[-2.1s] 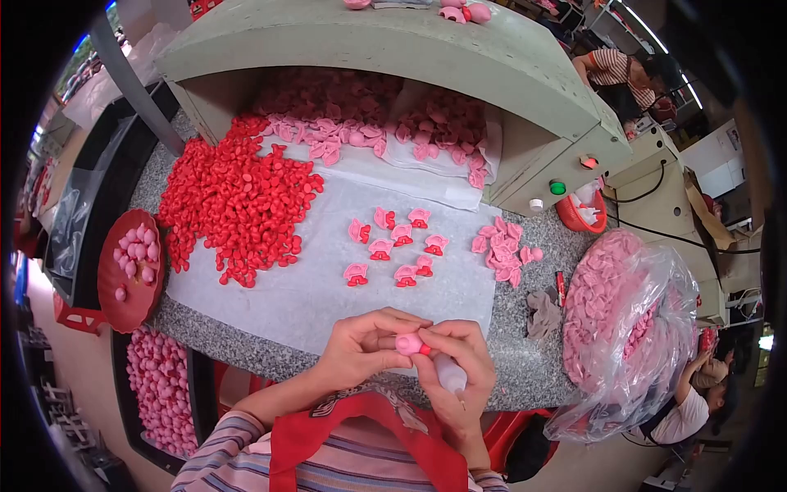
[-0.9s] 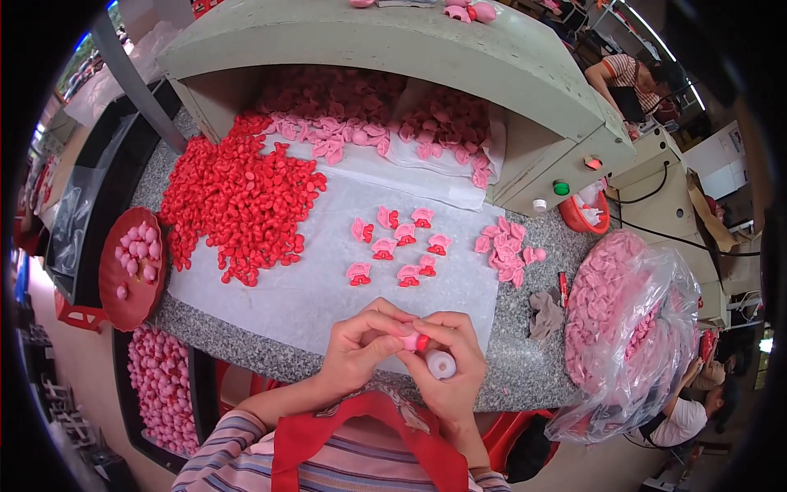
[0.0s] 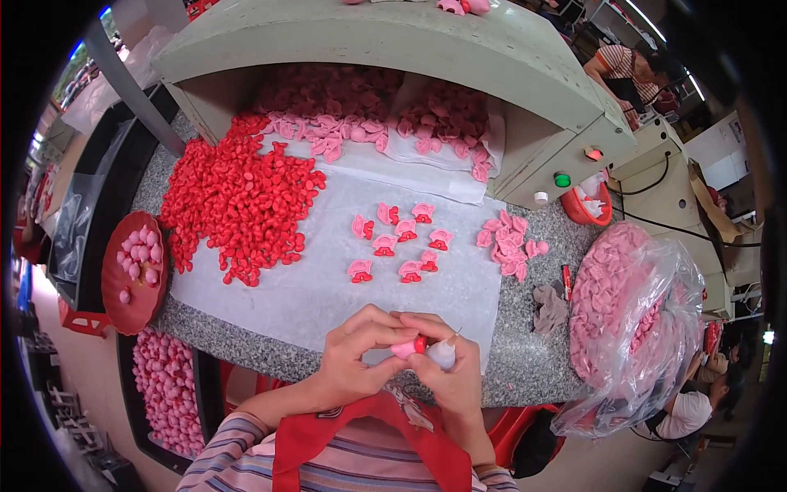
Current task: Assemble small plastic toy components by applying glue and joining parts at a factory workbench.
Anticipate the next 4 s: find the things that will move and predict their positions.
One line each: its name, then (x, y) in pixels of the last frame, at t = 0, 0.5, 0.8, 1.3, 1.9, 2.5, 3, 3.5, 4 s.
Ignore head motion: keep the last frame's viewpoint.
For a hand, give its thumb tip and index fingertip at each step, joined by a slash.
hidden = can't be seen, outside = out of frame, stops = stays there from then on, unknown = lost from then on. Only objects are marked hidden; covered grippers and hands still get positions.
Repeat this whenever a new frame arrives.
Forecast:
translucent glue squeeze bottle: (441, 354) (439, 355) (443, 351) (443, 355) (438, 357) (438, 354) (437, 357) (430, 341) (424, 316)
round pink toy with red feet: (408, 347) (408, 347) (410, 343) (412, 339) (409, 343) (403, 325) (396, 321) (389, 310) hidden
left hand: (407, 357)/(409, 330) (408, 355)/(408, 339) (409, 355)/(409, 334) (398, 351)/(401, 338) (395, 350)/(394, 344) (380, 321)/(398, 303) (373, 318)/(400, 306) (362, 311)/(372, 293) (216, 239)/(213, 230)
right hand: (409, 357)/(404, 318) (407, 357)/(400, 321) (410, 353)/(404, 320) (411, 350)/(408, 319) (406, 351)/(401, 329) (400, 343)/(416, 314) (399, 343)/(417, 322) (394, 329)/(403, 320) (399, 312)/(405, 301)

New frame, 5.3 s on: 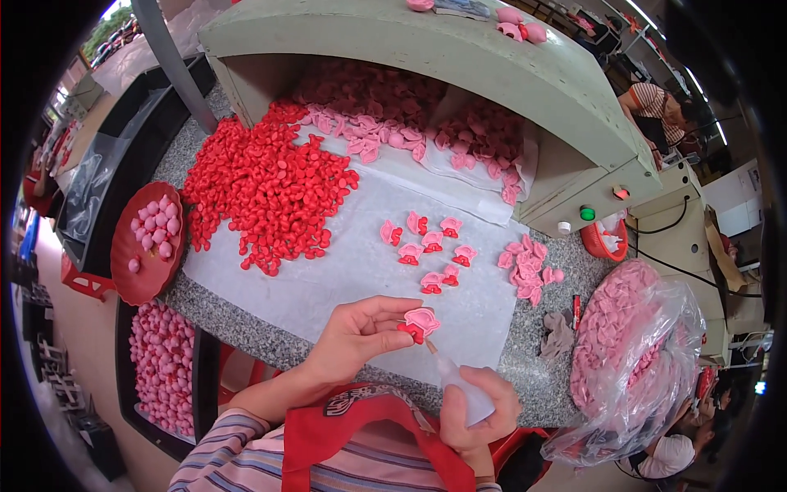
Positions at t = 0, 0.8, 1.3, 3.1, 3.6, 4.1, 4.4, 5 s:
pink toy half with red feet: (419, 323) (419, 331) (419, 332) (410, 329) (409, 330) (405, 326) stops
left hand: (406, 338)/(418, 304) (408, 347)/(419, 311) (406, 347)/(419, 312) (401, 348)/(409, 307) (400, 351)/(406, 309) (399, 346)/(402, 306) (396, 349)/(398, 305) (396, 344)/(398, 301)
right hand: (451, 386)/(471, 367) (439, 383)/(452, 370) (438, 385)/(453, 370) (460, 376)/(478, 365) unknown

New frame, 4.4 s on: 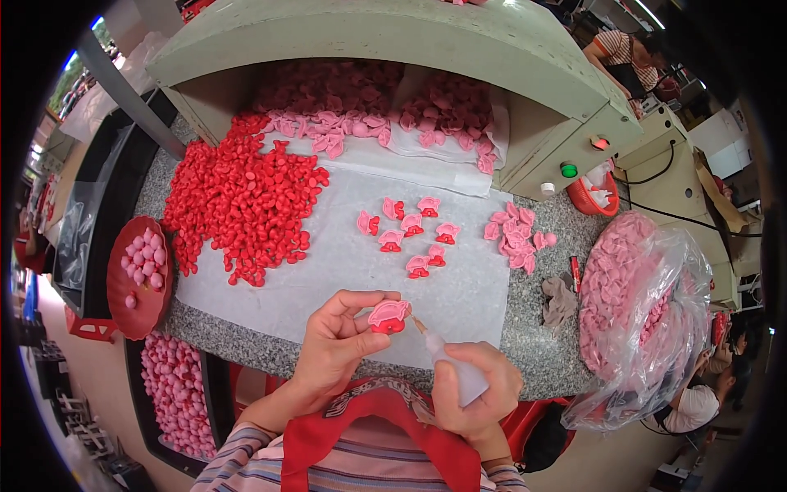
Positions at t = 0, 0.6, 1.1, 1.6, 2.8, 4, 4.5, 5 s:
translucent glue squeeze bottle: (460, 373) (449, 380) (454, 390) (447, 390) (446, 395) (467, 374) (486, 238) (502, 314)
pink toy half with red feet: (389, 316) (386, 313) (392, 306) (389, 312) (393, 320) (391, 316) (406, 318) (413, 318)
left hand: (385, 341)/(380, 296) (384, 336)/(379, 292) (378, 317)/(387, 279) (379, 329)/(381, 286) (382, 335)/(387, 293) (378, 329)/(383, 289) (389, 325)/(399, 295) (394, 316)/(408, 294)
right hand: (441, 359)/(456, 345) (432, 364)/(447, 351) (435, 375)/(452, 360) (426, 378)/(442, 360) (425, 381)/(441, 364) (447, 374)/(462, 352) (485, 239)/(495, 234) (487, 310)/(489, 309)

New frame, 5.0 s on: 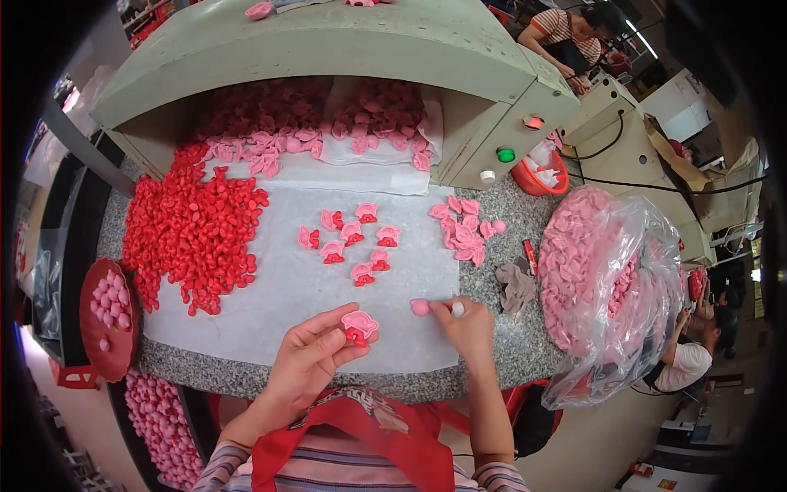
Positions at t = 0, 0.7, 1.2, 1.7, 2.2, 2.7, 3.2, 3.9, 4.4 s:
translucent glue squeeze bottle: (457, 309) (453, 334) (422, 368) (414, 375) (416, 377) (414, 385) (401, 401) (404, 409) (404, 366)
pink toy half with red feet: (359, 327) (359, 329) (357, 338) (358, 343) (361, 347) (363, 352) (358, 356) (352, 368) (357, 353)
pink domed toy half shell: (421, 306) (422, 314) (378, 341) (370, 344) (372, 346) (371, 352) (365, 357) (359, 368) (365, 352)
left hand: (338, 329)/(352, 304) (341, 336)/(352, 307) (349, 358)/(351, 317) (348, 365)/(352, 324) (352, 367)/(359, 331) (353, 372)/(361, 342) (355, 373)/(353, 353) (352, 387)/(350, 372) (355, 370)/(348, 332)
right hand: (442, 307)/(444, 305) (419, 326)/(428, 309) (377, 359)/(385, 331) (370, 361)/(378, 332) (375, 362)/(381, 334) (372, 363)/(382, 341) (369, 366)/(377, 351) (365, 380)/(372, 361) (358, 370)/(364, 337)

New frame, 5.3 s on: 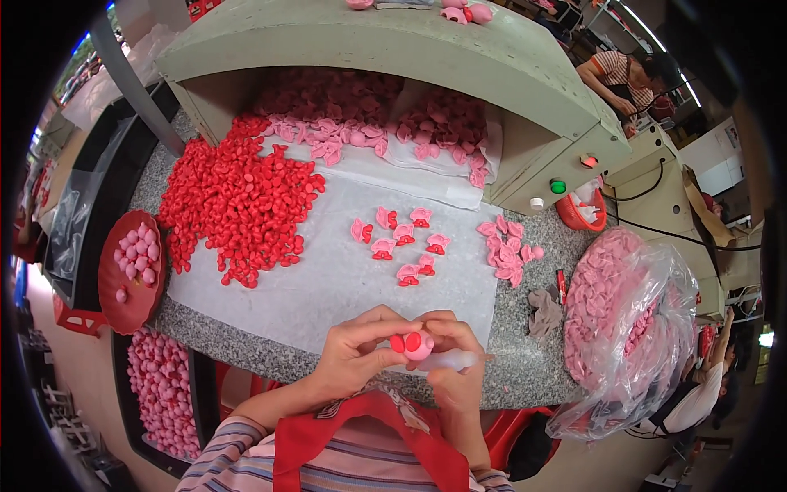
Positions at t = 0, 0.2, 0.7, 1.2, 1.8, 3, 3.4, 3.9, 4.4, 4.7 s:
translucent glue squeeze bottle: (453, 360) (461, 364) (458, 359) (454, 342) (461, 348) (430, 352) (441, 358) (429, 338) (438, 354) (436, 361)
pink toy half with red feet: (411, 343) (411, 349) (414, 348) (416, 328) (399, 295) (394, 302) (389, 328) (392, 311) (396, 320) (393, 332)
pink domed toy half shell: (422, 346) (422, 352) (417, 355) (418, 333) (399, 293) (395, 302) (394, 330) (390, 311) (390, 317) (387, 331)
left hand: (408, 360)/(418, 326) (411, 369)/(419, 331) (421, 367)/(420, 334) (423, 340)/(421, 316) (377, 282)/(405, 294) (368, 296)/(404, 291) (381, 334)/(399, 310) (376, 307)/(398, 297) (380, 325)/(399, 300) (384, 348)/(394, 312)
right hand: (422, 379)/(432, 339) (415, 361)/(424, 346) (422, 356)/(429, 348) (436, 332)/(437, 328) (429, 327)/(436, 312) (399, 324)/(416, 315) (402, 342)/(414, 315) (388, 335)/(399, 308) (397, 341)/(411, 313) (393, 348)/(405, 322)

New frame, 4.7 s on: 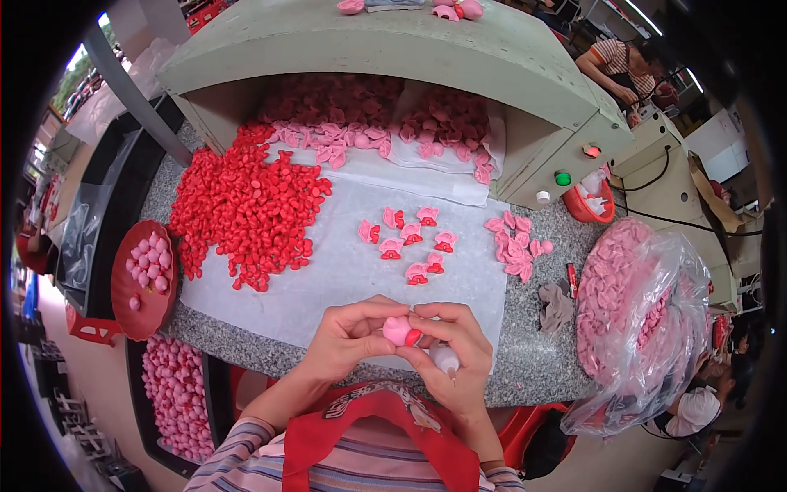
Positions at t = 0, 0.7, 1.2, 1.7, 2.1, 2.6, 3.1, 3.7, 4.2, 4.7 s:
translucent glue squeeze bottle: (444, 358) (444, 355) (440, 367) (457, 362) (548, 329) (434, 364) (514, 346) (492, 340) (451, 360) (446, 359)
pink toy half with red feet: (401, 331) (410, 332) (405, 349) (398, 328) (403, 313) (407, 320) (411, 315) (420, 324) (417, 337) (411, 337)
pink domed toy half shell: (395, 330) (404, 332) (400, 349) (391, 329) (400, 317) (402, 324) (408, 317) (415, 327) (412, 339) (405, 337)
grey wiping rag: (556, 307) (556, 307) (556, 307) (556, 307) (555, 303) (420, 303) (495, 308) (507, 320) stops
left hand: (392, 347)/(402, 311) (401, 348)/(405, 321) (391, 355)/(400, 339) (376, 323)/(393, 314) (380, 298)/(406, 305) (387, 307)/(406, 310) (388, 300)/(413, 308) (399, 310)/(422, 320) (400, 342)/(411, 329) (398, 346)/(403, 339)
right hand: (401, 346)/(412, 320) (407, 344)/(417, 321) (400, 355)/(415, 328) (427, 351)/(443, 324) (539, 324)/(552, 321) (414, 343)/(419, 337) (489, 322)/(495, 317) (449, 325)/(456, 313) (412, 351)/(419, 319) (411, 347)/(408, 325)

